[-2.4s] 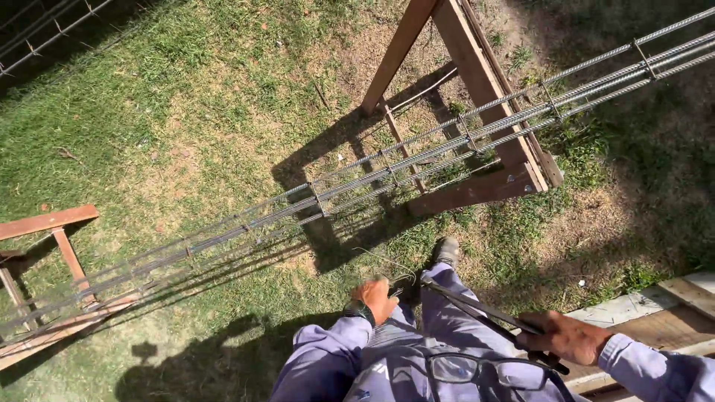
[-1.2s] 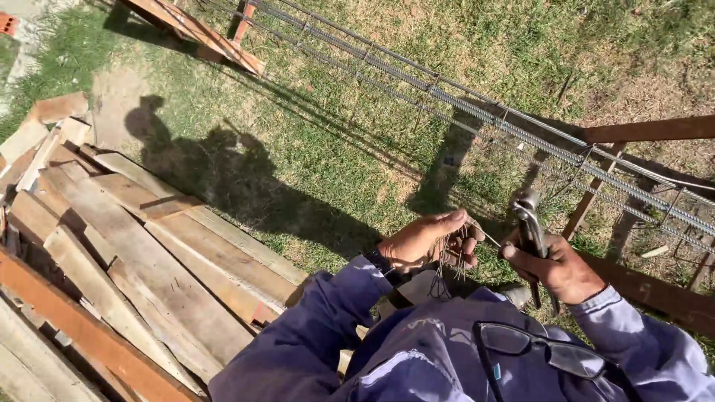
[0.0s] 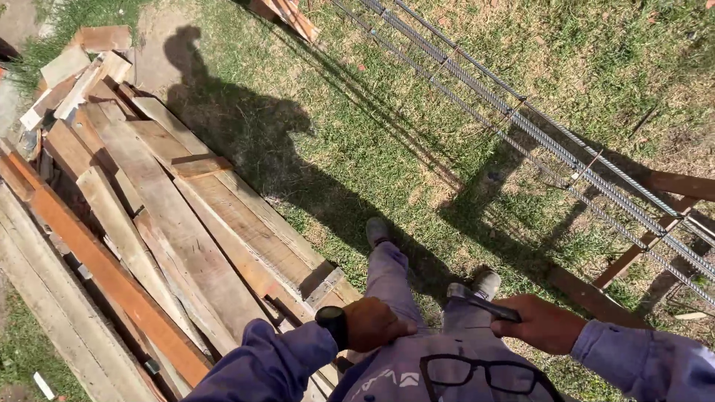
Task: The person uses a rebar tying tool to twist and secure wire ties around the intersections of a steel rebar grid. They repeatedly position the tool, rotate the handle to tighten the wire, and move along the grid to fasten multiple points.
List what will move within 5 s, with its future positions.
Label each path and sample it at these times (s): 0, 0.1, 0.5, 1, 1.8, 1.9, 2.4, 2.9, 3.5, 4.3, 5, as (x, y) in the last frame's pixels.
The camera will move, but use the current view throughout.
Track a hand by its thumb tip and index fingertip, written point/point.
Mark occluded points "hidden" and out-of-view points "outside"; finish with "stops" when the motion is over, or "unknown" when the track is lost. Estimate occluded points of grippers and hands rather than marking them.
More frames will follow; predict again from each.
steel tying pincers: (497, 310) (479, 297) (423, 219) (387, 155) (404, 84) (402, 84) (400, 13) (393, 13) (380, 41) (379, 58) (382, 18)
left hand: (410, 329)/(380, 334) (390, 310)/(371, 314) (323, 230)/(294, 242) (305, 166)/(305, 174) (338, 78)/(346, 80) (347, 79)/(354, 81) (362, 58)/(375, 49) (372, 50)/(379, 45) (373, 59)/(376, 54) (374, 52)/(376, 46) (370, 36)/(372, 38)
right hand: (490, 325)/(507, 331) (469, 307)/(489, 315) (413, 235)/(427, 245) (390, 167)/(390, 160) (391, 79)/(391, 92) (388, 77)/(386, 90) (386, 6)/(386, 11) (384, 4)/(379, 11) (362, 36)/(364, 40) (375, 58)/(382, 55) (377, 14)/(378, 16)

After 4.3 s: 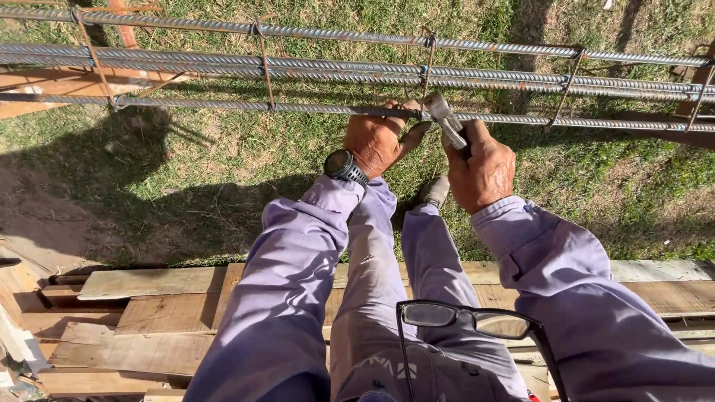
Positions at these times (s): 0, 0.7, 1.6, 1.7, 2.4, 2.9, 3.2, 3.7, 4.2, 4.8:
steel tying pincers: (456, 136) (469, 108) (468, 104) (469, 106) (459, 121) (455, 117) (457, 115) (455, 118) (444, 120) (429, 106)
bundle of thin tie wire: hidden (410, 122) (409, 126) (408, 125) (410, 128) (412, 131) (411, 128) hidden hidden (373, 228)
left hand: (428, 124)/(416, 107) (427, 120)/(419, 112) (425, 124)/(412, 113) (424, 124)/(412, 113) (416, 122)/(410, 113) (414, 130)/(414, 126) (418, 124)/(416, 118) (422, 135)/(414, 119) (423, 150)/(406, 130) (401, 138)/(390, 141)
right hand: (445, 138)/(457, 130) (449, 102)/(453, 103) (446, 107)/(446, 105) (448, 103)/(450, 101) (426, 118)/(426, 109) (422, 104)/(427, 110) (422, 109)/(425, 116) (420, 111)/(423, 115) (401, 115)/(417, 119) (398, 110)/(422, 111)

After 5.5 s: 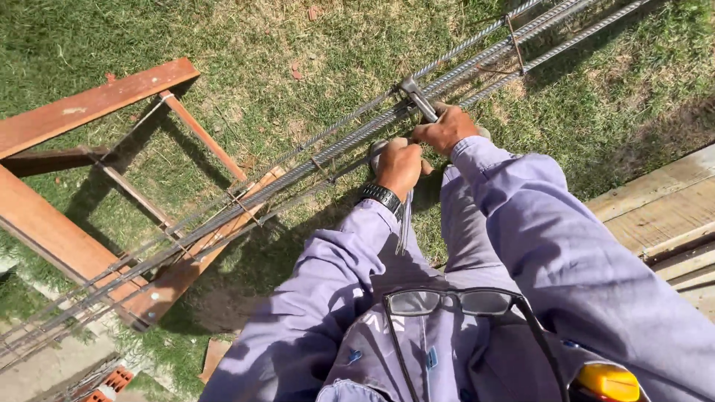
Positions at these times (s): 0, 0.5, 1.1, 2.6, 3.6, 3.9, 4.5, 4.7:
steel tying pincers: (431, 114) (465, 127) (471, 208) (455, 188) (455, 195) (458, 198) (448, 202) (448, 203)
bundle of thin tie wire: (407, 201) (401, 203) (399, 203) (466, 196) (469, 205) (469, 209) (458, 211) (454, 212)
left hand: (417, 152)/(423, 156) (416, 152)/(411, 144) (410, 154)/(409, 146) (466, 148)/(467, 173) (484, 161)/(462, 177) (479, 166)/(462, 180) (469, 169)/(444, 177) (472, 167)/(443, 174)
right hand: (411, 124)/(423, 120) (448, 153)/(454, 130) (472, 218)/(463, 210) (460, 224)/(469, 206) (466, 253)/(473, 251) (470, 250)/(474, 233) (470, 261)/(463, 249) (460, 271)/(454, 258)

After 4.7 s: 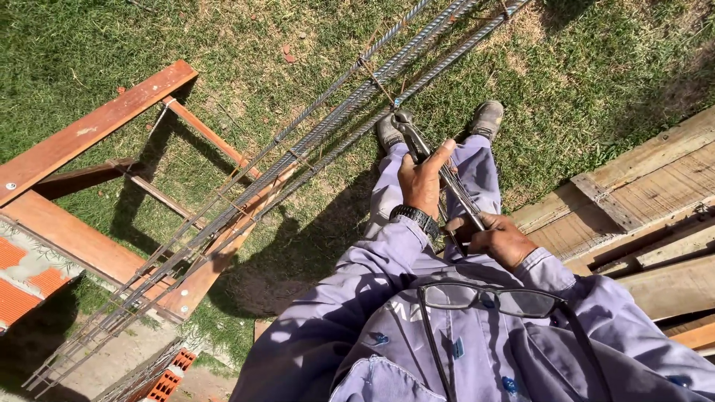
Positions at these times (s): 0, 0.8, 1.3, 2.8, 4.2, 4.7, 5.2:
steel tying pincers: (440, 179) (434, 179) (435, 179) (459, 157) (437, 165) (429, 183) (432, 183)
bundle of thin tie wire: (447, 188) (444, 193) (450, 194) (481, 191) (457, 205) (437, 206) (444, 207)
left hand: (459, 137)/(434, 147) (444, 150)/(437, 152) (452, 143)/(453, 154) (482, 152)/(429, 149) (465, 154)/(447, 172) (446, 166)/(439, 179) (447, 155)/(452, 170)
right hand: (459, 250)/(452, 237) (441, 234)/(443, 234) (448, 232)/(465, 219) (487, 205)/(488, 198) (455, 220)/(464, 221) (437, 237)/(444, 242) (445, 241)/(464, 237)

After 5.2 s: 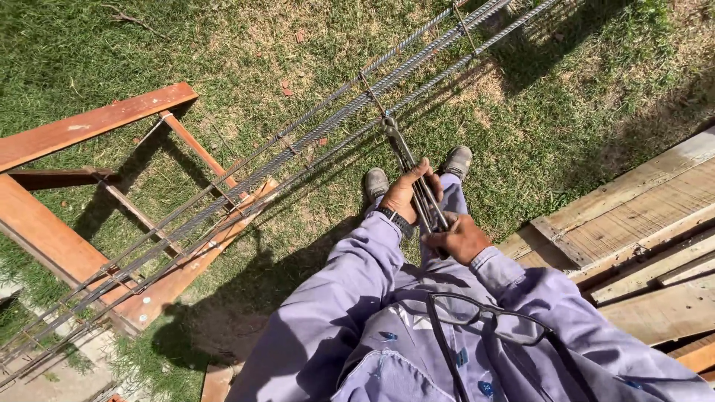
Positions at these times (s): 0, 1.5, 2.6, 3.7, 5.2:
steel tying pincers: (416, 181) (474, 129) (499, 135) (417, 197) (483, 204)
bundle of thin tie wire: (426, 201) (317, 193) (301, 168) (330, 202) (256, 228)
left hand: (430, 153)/(433, 169) (327, 188)/(311, 171) (370, 190)/(356, 186) (335, 199)/(330, 182) (280, 280)/(254, 201)
right hand: (425, 237)/(441, 234) (468, 168)/(474, 170) (478, 164)/(486, 176) (408, 224)/(412, 224) (467, 217)/(477, 221)

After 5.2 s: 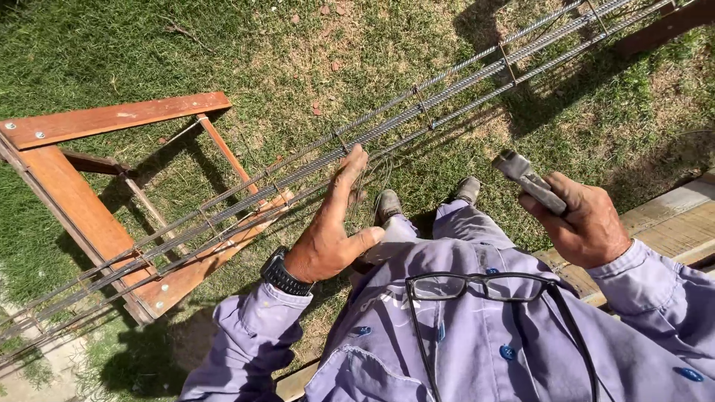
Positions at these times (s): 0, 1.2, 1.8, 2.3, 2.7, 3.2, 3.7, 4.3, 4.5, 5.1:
steel tying pincers: (543, 193) (663, 189) (642, 98) (652, 68) (628, 57) (593, 51) (552, 48) (550, 51) (556, 61) (526, 100)
bundle of thin tie wire: (369, 184) (532, 274) (549, 162) (477, 143) (492, 147) (503, 102) (515, 94) (512, 98) (511, 100) (514, 106)
left hand: (382, 232)/(370, 161) (543, 252)/(515, 269) (548, 169)/(556, 157) (479, 152)/(476, 141) (493, 148)/(487, 145) (505, 111)/(507, 100) (523, 92)/(512, 89) (514, 99)/(506, 92) (515, 98)/(507, 92) (523, 89)/(512, 101)
right hand: (528, 204)/(536, 208) (674, 201)/(680, 200) (647, 110)/(625, 94) (628, 82)/(641, 87) (601, 69)/(619, 75) (571, 65)/(574, 70) (533, 53)/(529, 54) (526, 55)/(524, 60) (531, 68)/(531, 68) (526, 105)/(525, 97)

